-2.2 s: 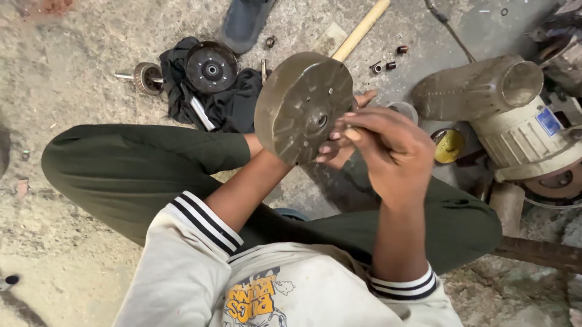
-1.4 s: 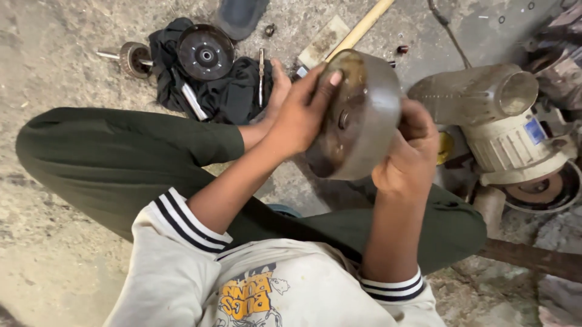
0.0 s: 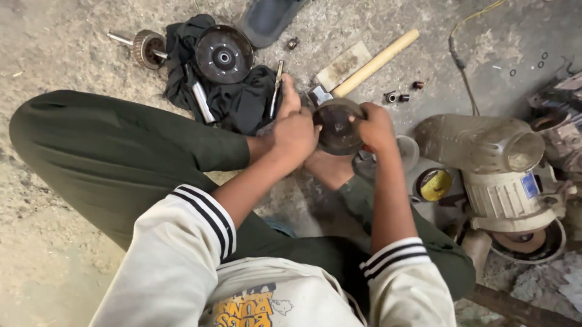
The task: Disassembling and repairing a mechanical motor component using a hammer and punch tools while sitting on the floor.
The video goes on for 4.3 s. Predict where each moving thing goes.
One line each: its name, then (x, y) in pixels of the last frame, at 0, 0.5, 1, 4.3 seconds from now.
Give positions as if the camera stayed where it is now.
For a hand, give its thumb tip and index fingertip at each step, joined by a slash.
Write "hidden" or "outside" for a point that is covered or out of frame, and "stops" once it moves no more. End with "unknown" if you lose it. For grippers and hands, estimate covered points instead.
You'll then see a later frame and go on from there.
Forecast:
left hand: (319, 129)/(303, 115) (320, 105)/(321, 92) (326, 102)/(323, 71) unknown
right hand: (353, 116)/(356, 109) (335, 112)/(336, 98) (337, 110)/(353, 101) (402, 154)/(417, 148)

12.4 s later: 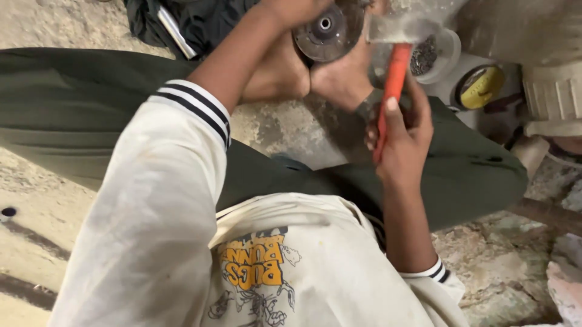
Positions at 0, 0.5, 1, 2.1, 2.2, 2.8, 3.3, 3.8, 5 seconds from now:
round metal motor housing: (326, 27) (330, 22) (320, 14) outside (307, 4) (300, 25) (299, 34) (298, 32) (302, 37)
red-handled hammer: (395, 82) (397, 108) (344, 45) (351, 71) stops
left hand: (331, 3)/(328, 1) (337, 1)/outside (325, 24)/(332, 11) (306, 24)/(297, 42) (303, 29)/(304, 53) (275, 19)/(268, 16) (274, 27)/(263, 20) (274, 26)/(263, 21) (277, 30)/(266, 28)
right hand: (387, 100)/(403, 73) (394, 123)/(407, 98) (352, 87)/(364, 60) (390, 60)/(395, 55) (409, 58)/(413, 53) (429, 56)/(435, 51) (411, 64)/(415, 65) (424, 60)/(425, 61) (419, 64)/(421, 63)

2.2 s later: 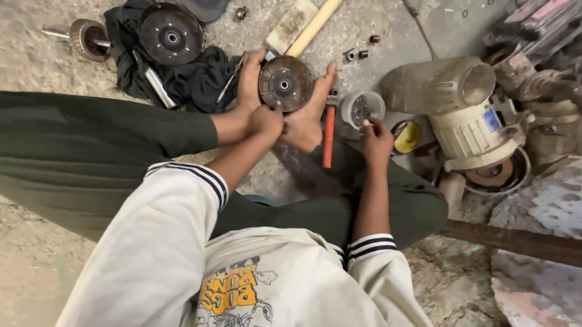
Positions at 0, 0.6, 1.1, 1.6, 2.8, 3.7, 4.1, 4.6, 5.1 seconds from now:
round metal motor housing: (285, 84) (281, 99) (281, 106) (281, 104) (283, 107) (279, 107) (278, 111) (278, 111) (315, 37)
left hand: (282, 101)/(282, 118) (262, 95)/(256, 92) (262, 100)/(252, 95) (261, 100)/(253, 96) (263, 102)/(254, 100) (260, 104)/(251, 102) (259, 107)/(250, 104) (260, 105)/(251, 98) (290, 12)/outside
right hand: (364, 123)/(366, 120) (378, 122)/(382, 118) (365, 127)/(368, 127) (374, 124)/(375, 125) (370, 127)/(372, 125) (362, 120)/(366, 115) (361, 123)/(364, 121) (364, 121)/(365, 121) (421, 38)/(427, 33)

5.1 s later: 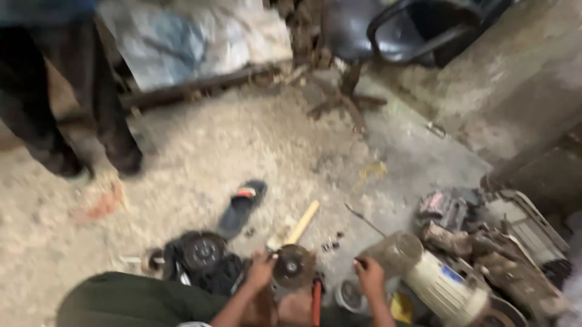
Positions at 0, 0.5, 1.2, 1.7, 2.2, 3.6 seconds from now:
round metal motor housing: (292, 266) (402, 181) (460, 200) (481, 194) (487, 210) (491, 207)
small metal rivet: hidden hidden hidden (493, 197) (499, 214) (461, 228)
left hand: (276, 254)/(271, 247) (367, 147)/(361, 137) (414, 128)/(430, 146) (486, 143)/(445, 163) (513, 170)/(454, 178) (532, 193)/(458, 191)
right hand: (355, 261)/(357, 259) (480, 241)/(506, 240) (567, 218)/(573, 214) (479, 204)/(509, 197) (492, 222)/(520, 215) (459, 241)/(484, 235)

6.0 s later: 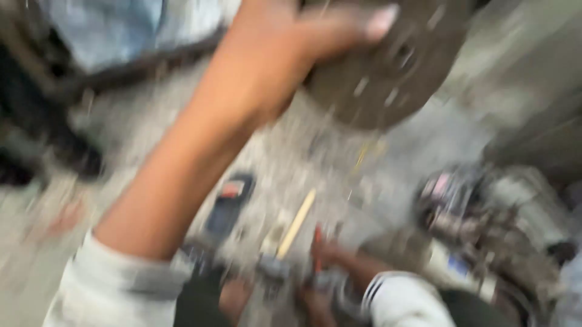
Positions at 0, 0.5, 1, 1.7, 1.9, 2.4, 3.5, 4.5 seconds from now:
round metal motor housing: (387, 53) (424, 52) (314, 144) (338, 156) (330, 153) (326, 165) (304, 164) (302, 174)
red-handled hammer: (317, 254) hidden hidden (390, 228) (384, 222) (388, 224) (438, 266) (390, 205)
left hand: (363, 28)/outside (401, 27)/outside (305, 135)/(292, 120) (317, 148)/(308, 155) (311, 144)/(304, 154) (285, 145)/(293, 164) (261, 143)/(271, 160) (284, 150)/(276, 163)
right hand: (333, 224)/(321, 212) (317, 234)/(311, 222) unknown

